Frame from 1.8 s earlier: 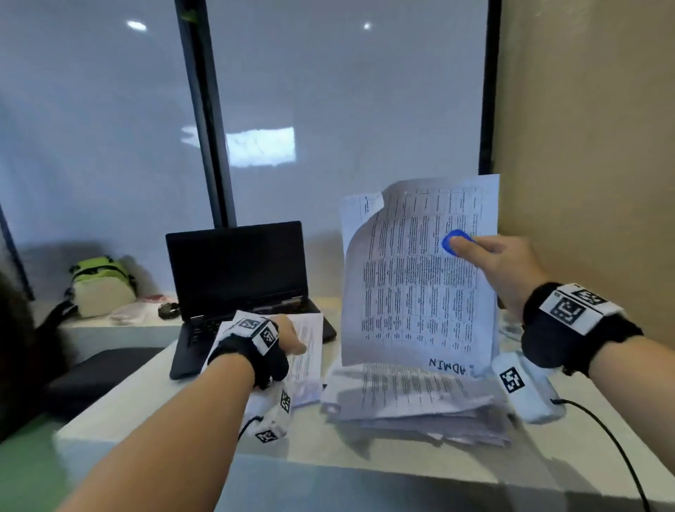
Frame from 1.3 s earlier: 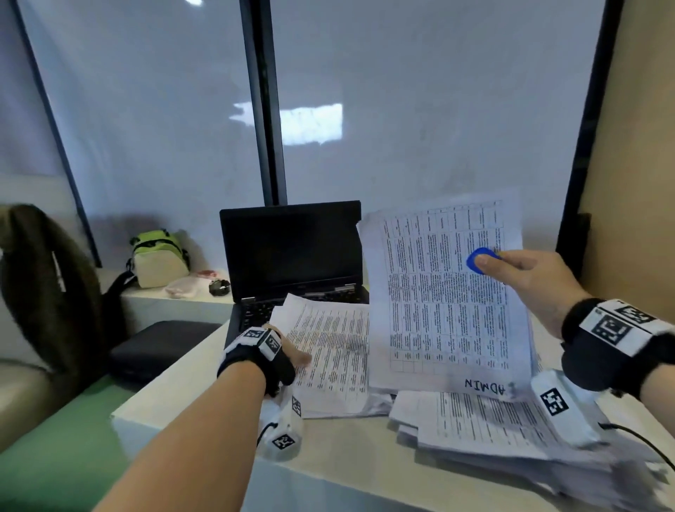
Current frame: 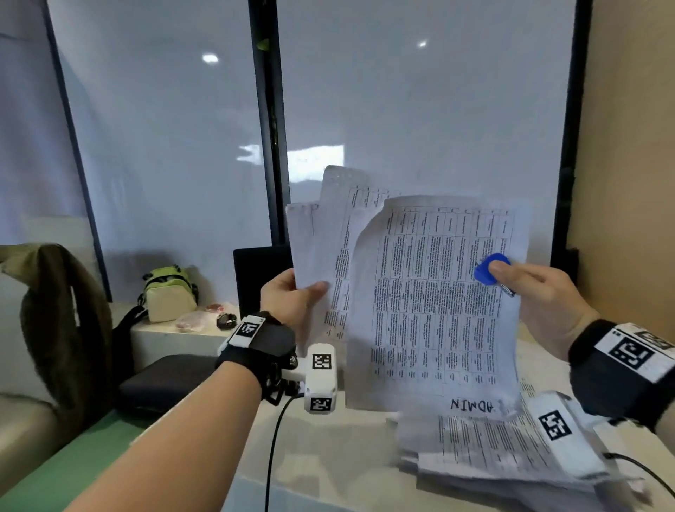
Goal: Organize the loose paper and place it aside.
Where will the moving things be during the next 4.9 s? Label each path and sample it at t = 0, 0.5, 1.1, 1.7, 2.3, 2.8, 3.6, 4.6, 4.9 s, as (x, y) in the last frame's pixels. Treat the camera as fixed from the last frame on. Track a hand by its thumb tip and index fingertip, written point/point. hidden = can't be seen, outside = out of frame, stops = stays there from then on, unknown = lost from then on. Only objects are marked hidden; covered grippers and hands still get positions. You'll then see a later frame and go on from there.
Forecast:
blue staple remover: (490, 269) (546, 270) (561, 298) (559, 305) (544, 310) (481, 303) (440, 268) (468, 379) (428, 385)
printed sheets marked ADMIN: (432, 304) (484, 304) (513, 336) (505, 347) (489, 352) (467, 351) (400, 314) (374, 351) (369, 358)
stack of loose printed sheets: (332, 259) (375, 252) (393, 256) (393, 266) (378, 309) (298, 402) (301, 440) (301, 440) (289, 415)
left hand: (327, 288)/(324, 276) (386, 285)/(359, 265) (412, 260)/(416, 265) (420, 278)/(415, 294) (371, 284)/(373, 295) (252, 338)/(248, 339) (352, 299)/(348, 293) (323, 338)/(314, 335) (261, 382)/(243, 378)
right hand: (506, 266)/(477, 270) (571, 274)/(527, 274) (564, 293)/(551, 294) (552, 299)/(543, 298) (533, 304)/(535, 311) (465, 310)/(487, 318) (430, 273)/(431, 270) (463, 382)/(479, 392) (421, 390)/(441, 396)

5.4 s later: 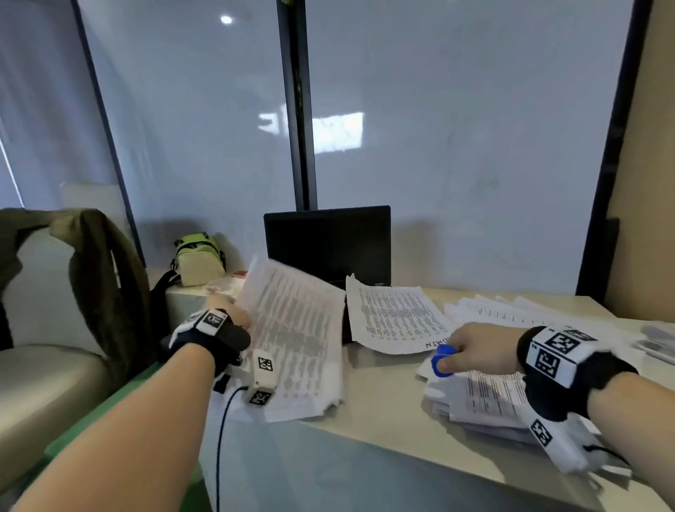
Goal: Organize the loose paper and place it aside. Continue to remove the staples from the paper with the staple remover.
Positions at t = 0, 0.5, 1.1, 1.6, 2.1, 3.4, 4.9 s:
blue staple remover: (443, 360) (371, 236) (367, 327) (426, 361) (503, 359) outside outside
stack of loose printed sheets: (290, 338) (312, 240) (340, 309) (292, 349) (320, 361) (351, 352) (351, 352)
printed sheets with red mark: (496, 391) (496, 391) (496, 391) (496, 391) (496, 391) (607, 393) (622, 357)
left hand: (251, 320)/(243, 318) (259, 238)/(256, 224) (305, 313)/(295, 306) (247, 347)/(232, 343) (324, 344)/(318, 335) (519, 399)/(467, 359) (534, 291)/(550, 282)
right hand: (434, 365)/(464, 366) (366, 238)/(368, 250) (360, 330)/(378, 344) (420, 367)/(447, 361) (494, 364)/(524, 361) (667, 412)/outside (647, 343)/outside

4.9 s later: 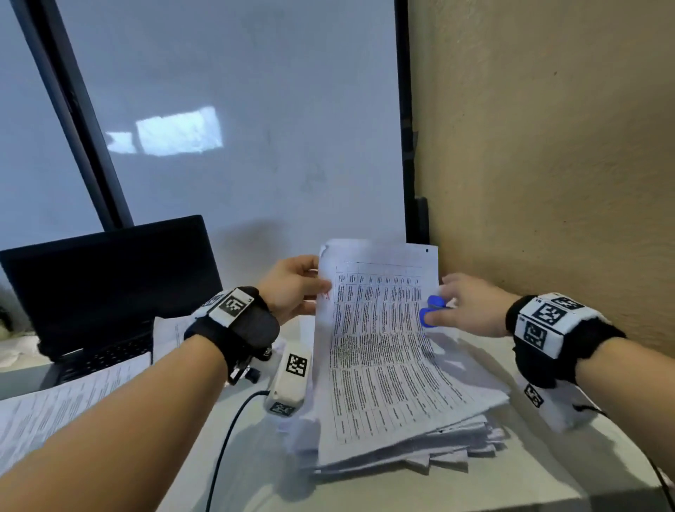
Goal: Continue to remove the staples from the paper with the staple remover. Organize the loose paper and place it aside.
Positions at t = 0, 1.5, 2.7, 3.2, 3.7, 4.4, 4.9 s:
blue staple remover: (431, 310) (402, 266) (534, 381) (526, 375) (546, 405) stops
printed sheets with red mark: (382, 348) (477, 471) (414, 433) (401, 415) (402, 392) (351, 211) (361, 293)
left hand: (325, 290)/(336, 278) (385, 260)/(394, 284) (316, 278)/(312, 312) (312, 274)/(312, 303) (303, 258)/(313, 276) (249, 148)/(238, 137) (311, 268)/(297, 262)
right hand: (417, 318)/(443, 319) (392, 268)/(399, 249) (524, 375)/(554, 387) (509, 384)/(538, 378) (455, 294)/(443, 273) (439, 120)/(423, 90) (418, 282)/(409, 271)

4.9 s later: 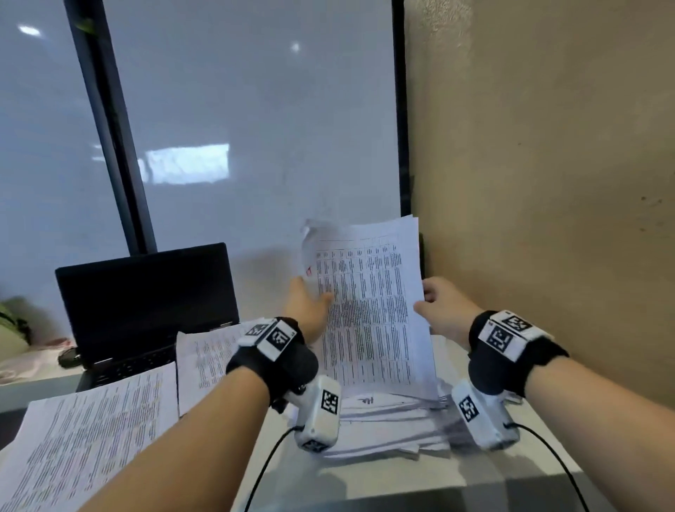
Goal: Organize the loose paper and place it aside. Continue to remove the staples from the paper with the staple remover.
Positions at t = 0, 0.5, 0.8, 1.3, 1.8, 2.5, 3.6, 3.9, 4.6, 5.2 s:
blue staple remover: (502, 393) (502, 393) (502, 393) (502, 393) (502, 393) (502, 393) (502, 393) (502, 393) (493, 379) (428, 329)
printed sheets with red mark: (367, 308) (357, 312) (356, 318) (358, 316) (285, 347) (199, 340) (205, 356) stops
printed sheets marked HR: (374, 401) (374, 401) (374, 401) (374, 401) (374, 401) (374, 401) (374, 401) (374, 401) (384, 362) (352, 322)
left hand: (326, 290)/(314, 285) (300, 249)/(283, 235) (289, 248)/(288, 239) (303, 251)/(273, 234) (255, 342)/(259, 338) (186, 347)/(192, 350) (300, 397)/(299, 382) (348, 417)/(346, 382) (333, 367)/(334, 364) (316, 319)/(315, 323)
right hand: (411, 304)/(404, 295) (409, 285)/(399, 272) (410, 288)/(399, 274) (408, 287)/(398, 270) (378, 360)/(368, 350) (297, 333)/(290, 328) (396, 349)/(402, 346) (464, 371)/(464, 356) (502, 393)/(495, 390) (418, 323)/(418, 326)

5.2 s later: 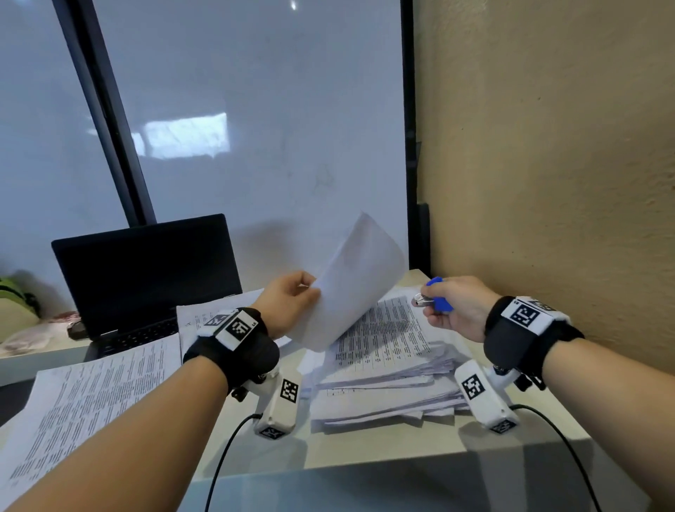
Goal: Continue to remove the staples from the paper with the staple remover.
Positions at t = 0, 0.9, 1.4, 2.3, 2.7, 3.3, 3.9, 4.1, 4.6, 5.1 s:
blue staple remover: (435, 296) (423, 285) (404, 293) (381, 282) (345, 284) (324, 278) (330, 268) (343, 268) (374, 273) (496, 345)
printed sheets marked HR: (350, 283) (360, 307) (360, 342) (346, 365) (374, 370) (392, 389) (385, 386) (380, 387) (383, 395) (393, 395)
left hand: (317, 289)/(316, 293) (307, 300)/(272, 302) (269, 275)/(265, 278) (264, 294)/(277, 286) (297, 287)/(316, 289) (316, 304)/(343, 285) (330, 265)/(344, 285) (332, 273)/(346, 280) (335, 285)/(351, 287) (324, 296)/(337, 304)
right hand: (423, 292)/(424, 295) (404, 318)/(402, 291) (397, 323)/(387, 304) (363, 298)/(374, 293) (332, 297)/(347, 276) (329, 282)/(341, 277) (335, 272)/(342, 264) (342, 268)/(350, 271) (375, 269)/(376, 282) (490, 351)/(508, 349)

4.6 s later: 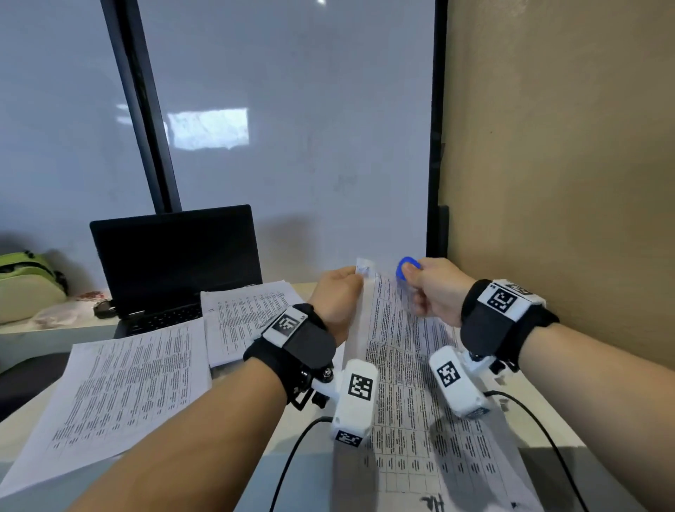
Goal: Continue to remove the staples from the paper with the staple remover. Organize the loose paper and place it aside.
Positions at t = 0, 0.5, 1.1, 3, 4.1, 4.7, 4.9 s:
blue staple remover: (407, 268) (523, 348) (517, 354) hidden (520, 362) (484, 323) (485, 324)
printed sheets marked HR: (406, 389) (416, 390) (395, 330) (247, 311) (266, 315) stops
stapled printed sheets: hidden hidden hidden (396, 329) (396, 329) (388, 315) (395, 325)
left hand: (364, 279)/(380, 282) (350, 290)/(362, 298) (315, 254)/(333, 259) (221, 331)/(217, 317) (389, 362)/(376, 337) (364, 318)/(356, 333) (373, 328)/(371, 337)
right hand: (403, 266)/(405, 278) (513, 355)/(531, 354) (442, 297)/(431, 289) (366, 307)/(365, 310) (507, 360)/(504, 346) (477, 312)/(476, 321) (470, 300)/(475, 324)

